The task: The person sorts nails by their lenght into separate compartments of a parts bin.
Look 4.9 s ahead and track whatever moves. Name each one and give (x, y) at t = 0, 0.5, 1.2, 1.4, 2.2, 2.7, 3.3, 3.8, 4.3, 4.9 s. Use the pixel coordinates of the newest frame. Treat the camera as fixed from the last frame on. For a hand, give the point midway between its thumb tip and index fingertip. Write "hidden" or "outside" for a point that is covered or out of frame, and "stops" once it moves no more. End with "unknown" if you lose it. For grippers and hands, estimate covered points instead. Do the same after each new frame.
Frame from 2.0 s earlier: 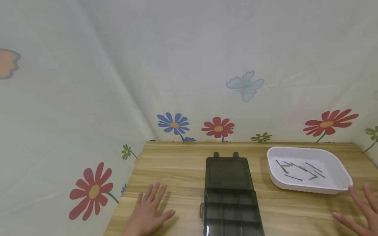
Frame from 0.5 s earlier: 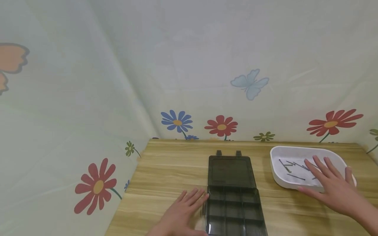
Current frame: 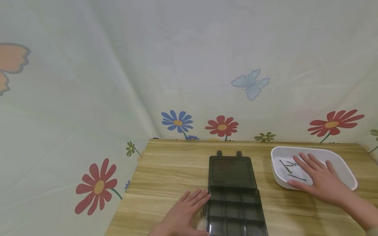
right hand: (285, 167) (277, 164) (276, 162) (276, 162) (277, 165) (277, 166) (274, 166) stops

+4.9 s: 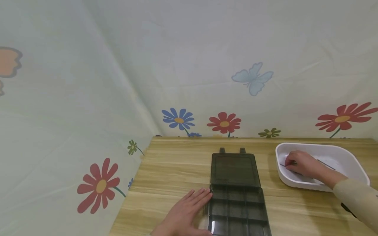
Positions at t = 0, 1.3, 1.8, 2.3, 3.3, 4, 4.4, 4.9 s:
long metal nail: (285, 166) (283, 155) (273, 152) (253, 165) (235, 188) (234, 192) (233, 192) (235, 196)
right hand: (279, 167) (278, 158) (268, 155) (251, 166) (237, 188) (234, 192) stops

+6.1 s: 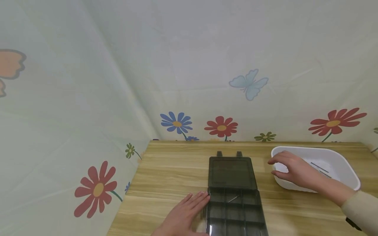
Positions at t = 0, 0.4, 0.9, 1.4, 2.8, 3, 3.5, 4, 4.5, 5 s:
short metal nail: (291, 166) (291, 166) (291, 166) (291, 166) (291, 166) (291, 166) (291, 167) (290, 167) (290, 161) (280, 157)
right hand: (264, 168) (275, 163) (281, 162) (281, 162) (282, 167) (282, 167) (282, 169) (283, 168) (283, 162) (275, 158)

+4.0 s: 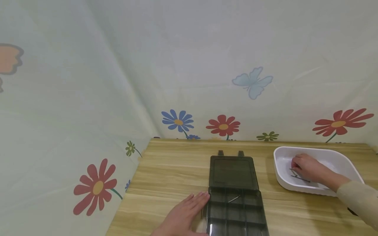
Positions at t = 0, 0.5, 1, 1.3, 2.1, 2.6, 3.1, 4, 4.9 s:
short metal nail: (294, 168) (293, 162) (284, 158) (275, 162) (253, 189) (250, 197) (252, 200) (252, 204) (252, 204)
right hand: (286, 169) (285, 163) (278, 159) (270, 163) (249, 187) (246, 194) (247, 194) (264, 181) (285, 167)

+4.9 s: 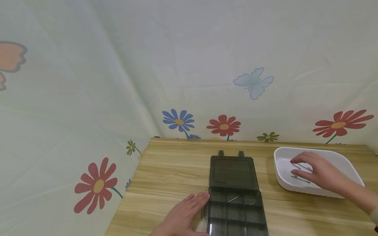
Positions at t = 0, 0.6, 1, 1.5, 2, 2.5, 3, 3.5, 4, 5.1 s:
short brassy nail: (294, 173) (294, 173) (294, 173) (294, 173) (294, 173) (295, 172) (295, 172) (295, 167) (285, 162) (252, 189)
right hand: (285, 168) (291, 166) (287, 168) (286, 171) (286, 171) (288, 173) (288, 173) (288, 168) (279, 164) (248, 188)

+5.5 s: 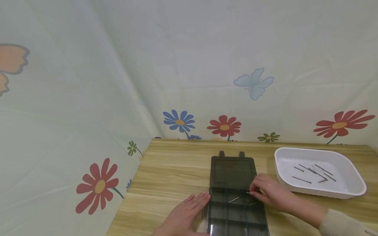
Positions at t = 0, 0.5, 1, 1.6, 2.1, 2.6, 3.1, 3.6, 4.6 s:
right hand: (246, 191) (250, 188) (263, 179) (281, 169) (288, 169) (290, 174) (291, 177) stops

